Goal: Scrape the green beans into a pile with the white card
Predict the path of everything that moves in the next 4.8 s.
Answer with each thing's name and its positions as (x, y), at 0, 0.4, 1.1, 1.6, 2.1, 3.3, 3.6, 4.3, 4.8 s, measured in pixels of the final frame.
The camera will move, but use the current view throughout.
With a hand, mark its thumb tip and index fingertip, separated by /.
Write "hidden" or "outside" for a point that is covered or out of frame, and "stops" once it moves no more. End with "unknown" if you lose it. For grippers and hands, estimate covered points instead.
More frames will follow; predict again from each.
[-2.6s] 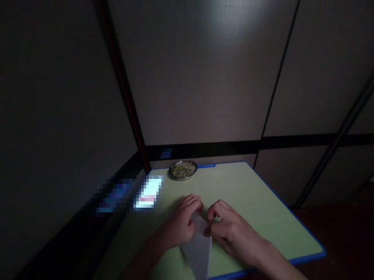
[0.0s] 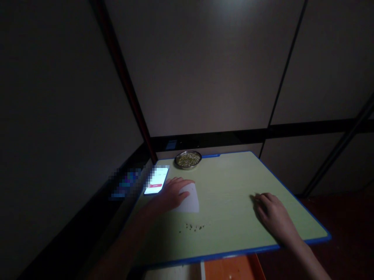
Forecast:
white card: (186, 198) (211, 214) (204, 230) (192, 222) (190, 204) (174, 214) (173, 212) (172, 207) (185, 200)
left hand: (188, 195)/(194, 186) (223, 218)/(216, 204) (213, 206)/(207, 216) (201, 201)/(196, 207) (193, 185)/(188, 188) (170, 193)/(169, 196) unknown

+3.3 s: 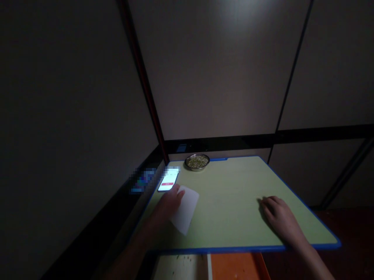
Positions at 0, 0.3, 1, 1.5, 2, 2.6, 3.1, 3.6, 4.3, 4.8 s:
white card: (184, 209) (184, 207) (182, 204) (194, 198) (200, 207) (193, 208) (168, 214) (173, 226) (206, 198) (207, 191)
small cluster of loose green beans: (186, 226) (186, 226) (186, 226) (186, 226) (186, 226) (186, 226) (186, 226) (188, 232) (213, 221) (213, 221)

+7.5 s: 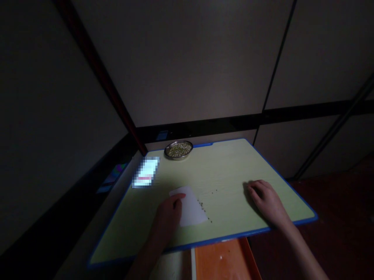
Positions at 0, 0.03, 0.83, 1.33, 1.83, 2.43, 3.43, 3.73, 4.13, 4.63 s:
white card: (188, 207) (189, 207) (191, 197) (181, 197) (187, 201) (180, 194) (190, 211) (189, 215) (190, 219) (200, 209)
small cluster of loose green beans: (203, 208) (204, 208) (209, 217) (206, 216) (206, 216) (206, 216) (206, 216) (206, 216) (206, 216) (213, 211)
left hand: (178, 201)/(184, 197) (178, 201)/(184, 197) (183, 191)/(189, 190) (174, 190)/(180, 188) (181, 192)/(187, 193) (176, 187)/(181, 188) (183, 200)/(189, 202) (182, 205)/(188, 207) (183, 207)/(189, 210) (194, 200)/(200, 203)

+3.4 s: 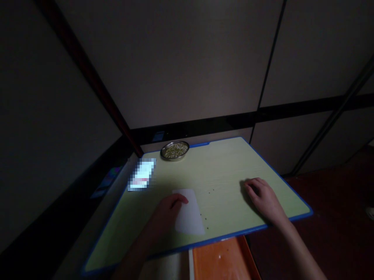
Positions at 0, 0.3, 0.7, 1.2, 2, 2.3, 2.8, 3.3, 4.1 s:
white card: (188, 212) (186, 216) (188, 220) (198, 210) (174, 206) (186, 192) (196, 174) (190, 183) (177, 201)
small cluster of loose green beans: (205, 217) (205, 217) (205, 217) (211, 211) (194, 209) stops
left hand: (180, 201)/(186, 203) (178, 206)/(185, 208) (180, 209)/(187, 211) (191, 200)/(197, 204) (167, 194)/(173, 194) (179, 182)/(184, 182) (191, 171)/(195, 170) unknown

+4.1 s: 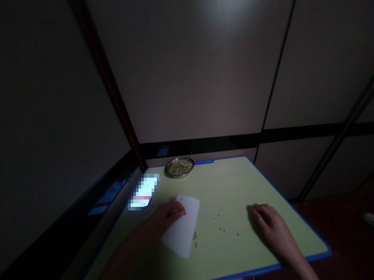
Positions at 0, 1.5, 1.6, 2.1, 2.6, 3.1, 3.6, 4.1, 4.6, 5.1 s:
white card: (182, 226) (188, 237) (189, 238) (196, 238) (195, 237) (200, 240) (179, 232) (184, 241) (186, 247) (185, 252)
small cluster of loose green beans: (198, 236) (204, 238) (205, 238) (211, 238) (202, 241) stops
left hand: (183, 213)/(183, 219) (189, 220)/(188, 227) (190, 220)/(190, 227) (196, 221)/(196, 228) (194, 222)/(194, 230) (196, 224)/(196, 231) (180, 219)/(181, 225) (186, 223)/(186, 231) (187, 227)/(187, 236) (184, 232)/(183, 241)

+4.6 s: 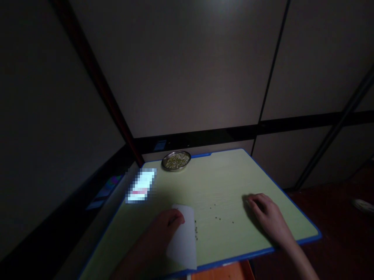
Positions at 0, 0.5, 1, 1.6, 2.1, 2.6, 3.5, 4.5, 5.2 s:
white card: (182, 236) (181, 241) (182, 249) (190, 208) (197, 200) (225, 232) (223, 243) (225, 244) (225, 240)
left hand: (182, 217)/(183, 225) (179, 222)/(179, 230) (180, 229)/(181, 236) (179, 201)/(181, 191) (188, 193)/(193, 195) (166, 193)/(168, 195) stops
right hand: (250, 202)/(247, 202) (251, 202)/(248, 203) (251, 202)/(247, 202) (239, 208)/(233, 202) (213, 209)/(207, 209) (235, 230)/(230, 210) (233, 241)/(228, 214) (233, 238)/(228, 213) (233, 236)/(229, 212)

